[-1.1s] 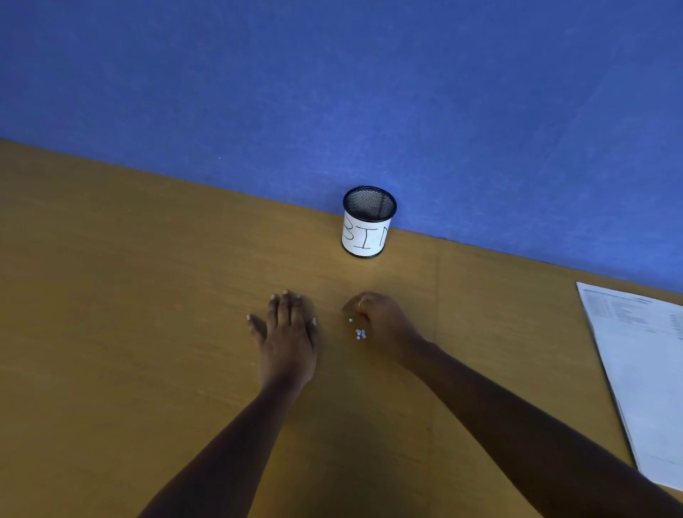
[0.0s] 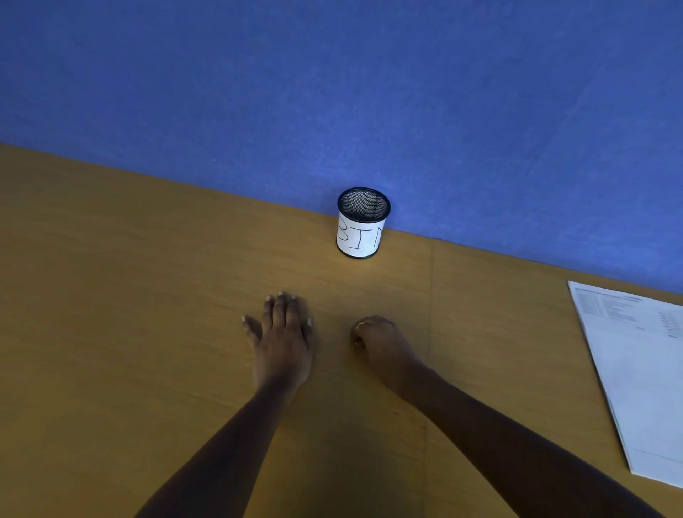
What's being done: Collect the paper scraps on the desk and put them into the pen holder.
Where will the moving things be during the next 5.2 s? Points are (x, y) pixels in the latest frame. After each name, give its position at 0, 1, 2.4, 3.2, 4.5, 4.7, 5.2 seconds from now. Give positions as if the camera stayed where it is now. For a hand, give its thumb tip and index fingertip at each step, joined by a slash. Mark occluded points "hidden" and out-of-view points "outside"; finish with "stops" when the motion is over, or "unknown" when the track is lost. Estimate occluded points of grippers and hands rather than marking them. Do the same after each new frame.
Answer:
small pinch of white paper scraps: hidden (362, 341) (354, 340) (353, 341) (379, 221) (377, 204) hidden
left hand: (308, 320)/(292, 295) (308, 319)/(290, 295) (308, 319)/(290, 295) (308, 320)/(291, 297) (308, 319)/(291, 296) (307, 320)/(293, 301) (360, 344)/(351, 329)
right hand: (360, 332)/(352, 331) (381, 201)/(370, 196) (347, 347)/(356, 331) (352, 345)/(352, 334) (378, 217)/(376, 232) (380, 199)/(378, 208) (381, 206)/(373, 207)

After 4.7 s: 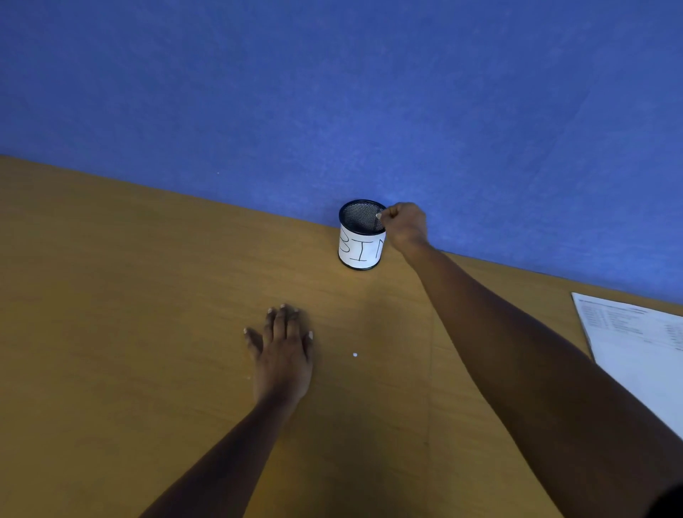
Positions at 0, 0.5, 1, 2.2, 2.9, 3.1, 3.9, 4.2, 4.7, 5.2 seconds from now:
left hand: (308, 332)/(294, 313) (361, 357)/(353, 342) (363, 348)/(357, 343) (361, 209)/(354, 200) (357, 221)/(351, 210) (358, 222)/(352, 211) (355, 211)/(354, 207) (352, 209)/(354, 206) (361, 213)/(348, 207) (359, 204)/(349, 206)
right hand: (381, 212)/(379, 220) (382, 218)/(374, 219) (376, 217)/(375, 220) (378, 233)/(378, 232) (359, 357)/(353, 343) (357, 355)/(353, 345) (384, 215)/(383, 220) (383, 218)/(381, 217) (379, 219)/(378, 220) (400, 240)/(395, 223)

